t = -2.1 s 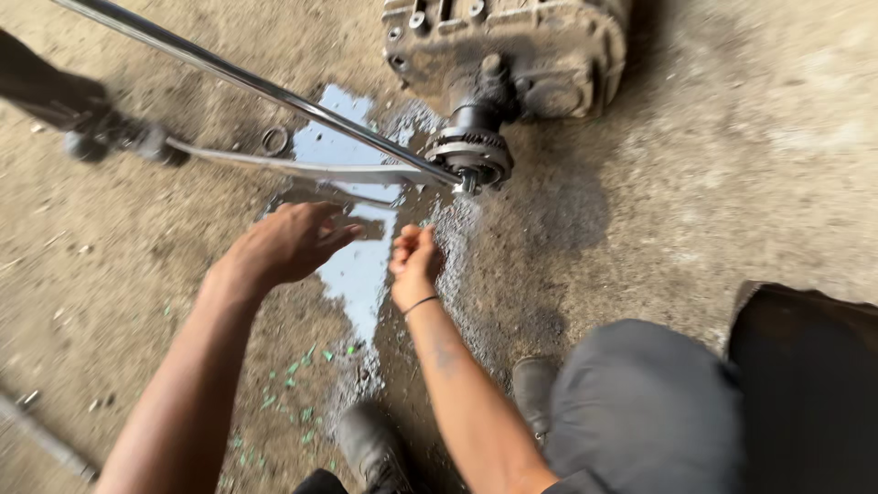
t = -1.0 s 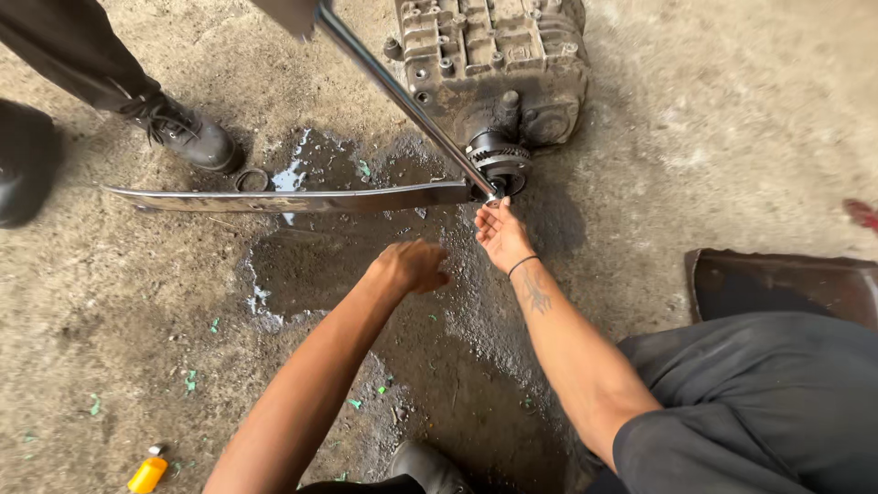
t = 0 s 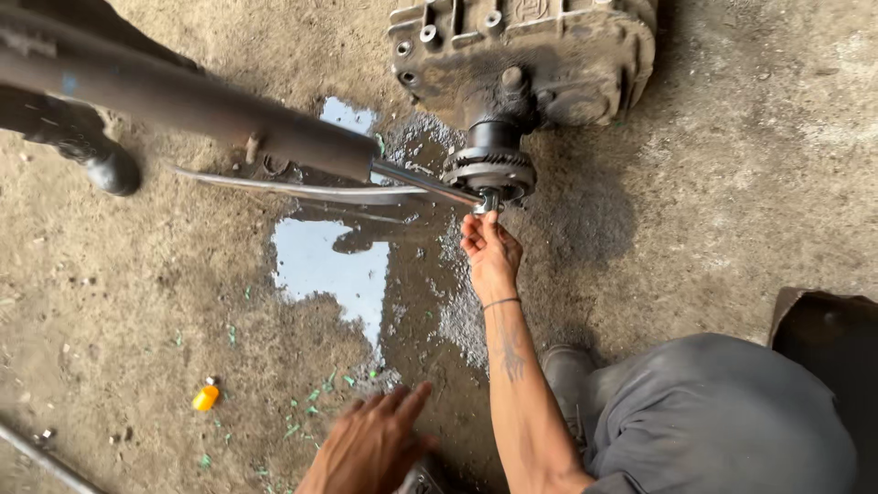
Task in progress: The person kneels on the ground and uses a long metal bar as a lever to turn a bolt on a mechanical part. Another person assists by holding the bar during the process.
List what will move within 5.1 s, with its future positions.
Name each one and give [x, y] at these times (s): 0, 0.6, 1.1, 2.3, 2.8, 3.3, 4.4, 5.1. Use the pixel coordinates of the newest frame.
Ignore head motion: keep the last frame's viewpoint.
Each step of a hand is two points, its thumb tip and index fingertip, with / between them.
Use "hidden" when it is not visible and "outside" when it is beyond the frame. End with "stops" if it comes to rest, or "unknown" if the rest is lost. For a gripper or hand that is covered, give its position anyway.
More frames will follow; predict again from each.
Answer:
chrome socket wrench bar: [409, 178] [370, 199] [375, 193] [363, 193] [354, 190] [355, 196] [349, 199] [340, 217]
left hand: [431, 448]/[421, 389] [421, 443]/[415, 382] [431, 445]/[425, 382] [438, 435]/[432, 375] stops
right hand: [490, 215]/[477, 218] [469, 219]/[455, 223] [478, 218]/[469, 220] stops

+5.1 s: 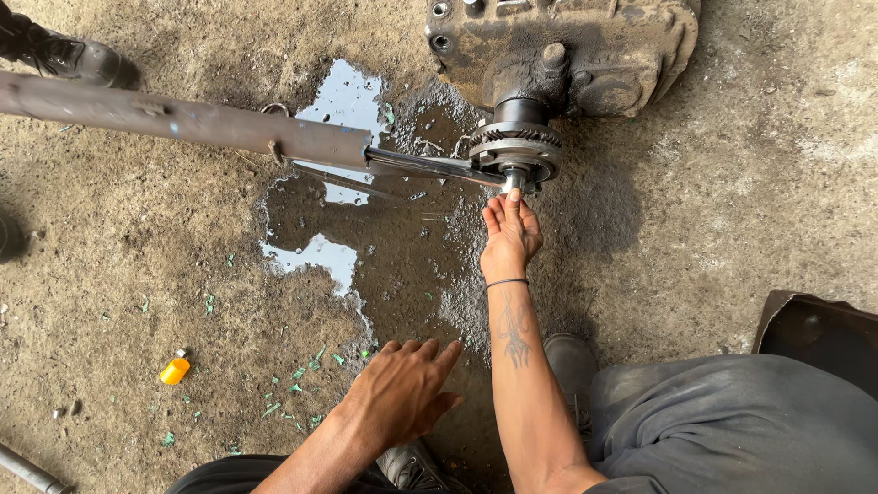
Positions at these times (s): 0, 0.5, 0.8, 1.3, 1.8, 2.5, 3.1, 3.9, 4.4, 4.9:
chrome socket wrench bar: [412, 165] [410, 173] [412, 177] [397, 175] [375, 170] [384, 164] [393, 151] [397, 172] [398, 172] [404, 177]
left hand: [457, 404]/[452, 346] [457, 403]/[452, 344] [456, 401]/[449, 345] [459, 399]/[449, 345] [317, 172]/[328, 187] [304, 156]/[321, 158] [348, 154]/[364, 165] [486, 151]/[480, 174] [485, 155]/[480, 177] [484, 160]/[478, 185]
right hand: [515, 192]/[509, 195] [510, 193]/[511, 198] [509, 193]/[511, 196] [510, 191]/[510, 193] [510, 189]/[508, 190] [510, 167]/[500, 175] [523, 158]/[511, 167] [521, 173]/[510, 180] stops

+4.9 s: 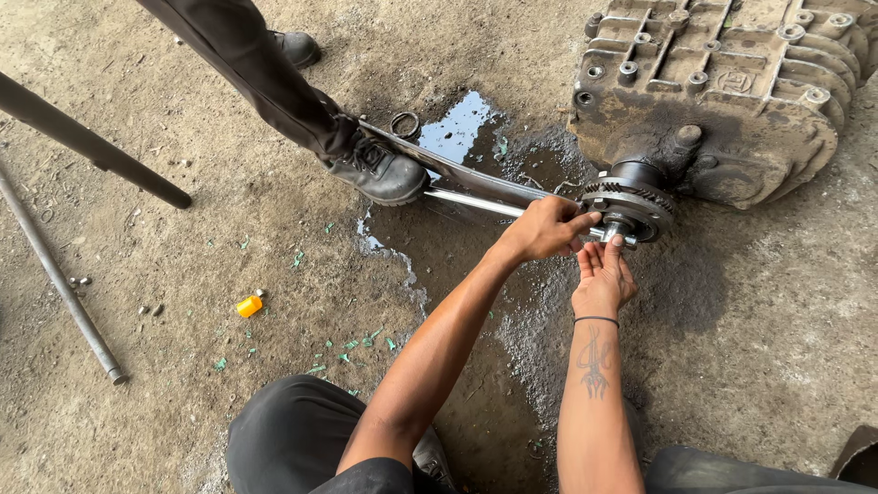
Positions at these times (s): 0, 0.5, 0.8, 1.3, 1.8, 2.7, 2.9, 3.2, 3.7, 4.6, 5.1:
chrome socket wrench bar: [510, 210] [501, 206] [504, 211] [492, 207] [515, 115] [742, 117] [647, 84] [517, 123] [498, 127] [500, 126] [459, 95]
left hand: [598, 217]/[580, 237] [488, 210]/[492, 222] [463, 195]/[476, 206] [450, 189]/[458, 198] [557, 134]/[557, 134] [827, 165]/[800, 139] [725, 127]/[712, 127] [544, 110]/[546, 126] [521, 110]/[518, 128] [519, 121]/[516, 156] [716, 278]/[652, 270]
right hand: [617, 236]/[604, 242] [610, 245]/[601, 248] [620, 253]/[606, 252] [620, 250]/[604, 249] [634, 251]/[602, 240] [632, 252]/[595, 237] [635, 254]/[601, 236] [630, 242]/[604, 240] [621, 243]/[598, 237] [618, 241]/[592, 243] [635, 237]/[609, 237]

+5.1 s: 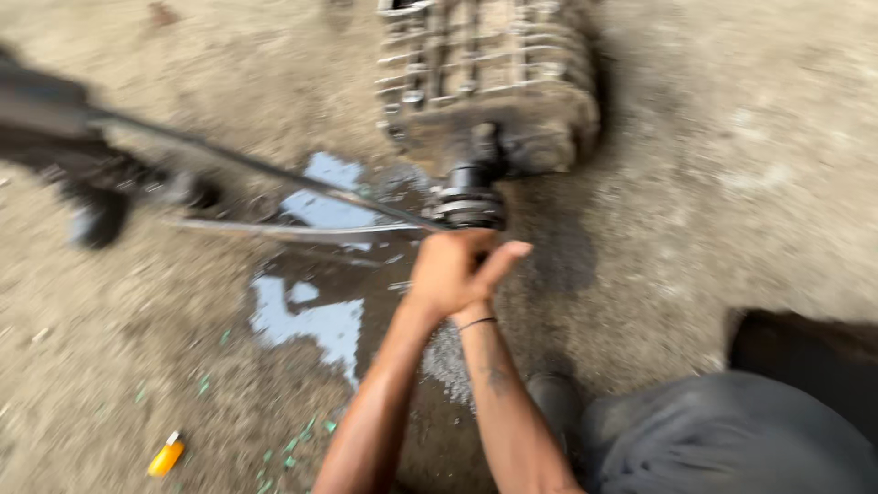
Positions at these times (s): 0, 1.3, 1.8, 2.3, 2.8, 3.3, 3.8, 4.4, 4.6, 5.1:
chrome socket wrench bar: [288, 177] [430, 217] [434, 212] [425, 214] [412, 226] [408, 234] [407, 243] [407, 246] [396, 244] [378, 243]
left hand: [522, 252]/[486, 263] [589, 287]/[545, 294] [616, 314]/[575, 313] [618, 320]/[578, 319] [615, 317]/[576, 316] [612, 318]/[576, 317] [604, 318]/[566, 318] [593, 310]/[558, 310] [570, 292]/[541, 299] [356, 249]/[369, 252]
right hand: [488, 238]/[468, 245] [501, 241]/[493, 253] [510, 243]/[494, 250] [506, 242]/[490, 251] [505, 241]/[492, 253] [502, 241]/[492, 253] stops

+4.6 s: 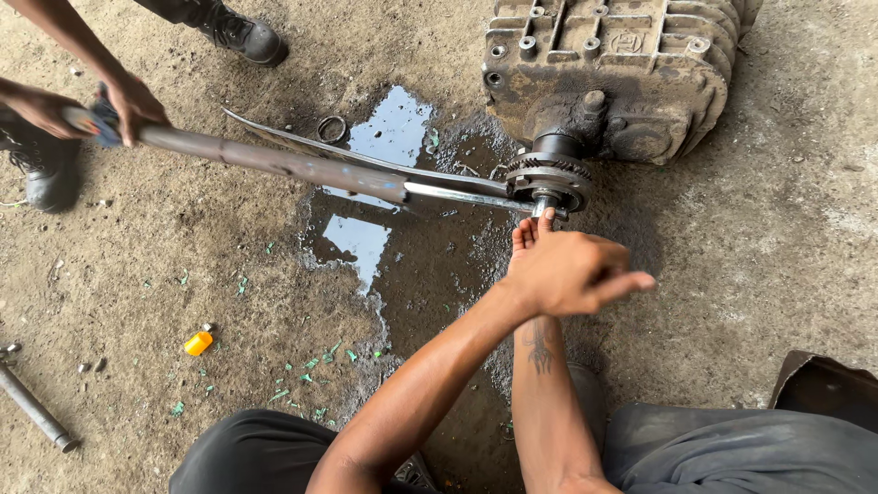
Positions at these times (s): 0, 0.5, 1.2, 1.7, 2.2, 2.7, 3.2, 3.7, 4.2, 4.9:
chrome socket wrench bar: [442, 193] [421, 188] [414, 178] [474, 84] [502, 64] [490, 61] [572, 72] [441, 81] [421, 110] [427, 90]
left hand: [643, 285]/[602, 284] [394, 190]/[405, 195] [385, 163]/[394, 171] [529, 125]/[525, 123] [565, 101]/[554, 99] [562, 100]/[550, 106] [651, 118]/[641, 105] [511, 97]/[503, 106] [473, 120]/[471, 121] [472, 98]/[470, 108]

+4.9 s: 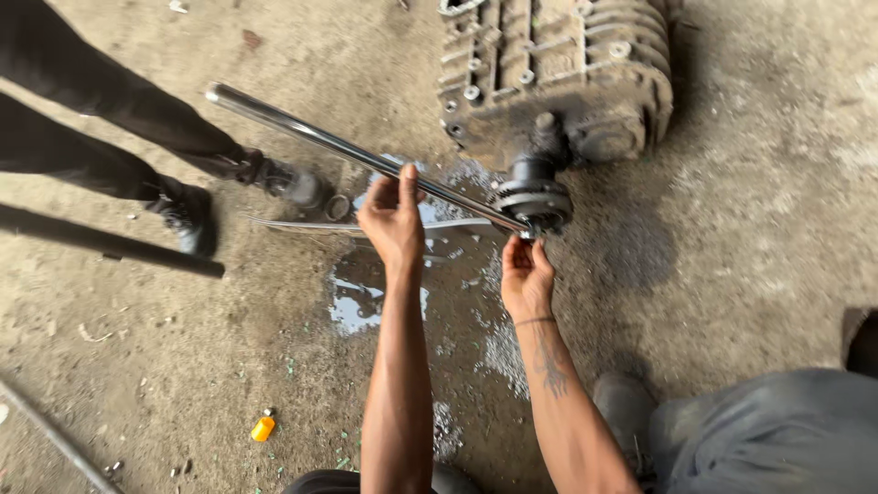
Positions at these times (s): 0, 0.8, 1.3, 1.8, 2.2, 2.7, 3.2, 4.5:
chrome socket wrench bar: [381, 166] [400, 164] [407, 149] [452, 175] [464, 189] [461, 190] [434, 204] [425, 204]
left hand: [409, 167]/[414, 174] [410, 176]/[417, 187] [476, 254]/[469, 258] [498, 266]/[490, 269] [506, 265]/[499, 263] [511, 261]/[503, 261] [512, 263]/[502, 263] [484, 244]/[476, 253]
right hand: [542, 238]/[529, 237] [539, 233]/[532, 243] [541, 234]/[532, 245] [533, 235]/[524, 242] [528, 236]/[513, 234] [528, 239]/[512, 236] [528, 238]/[514, 234] [535, 240]/[528, 252]

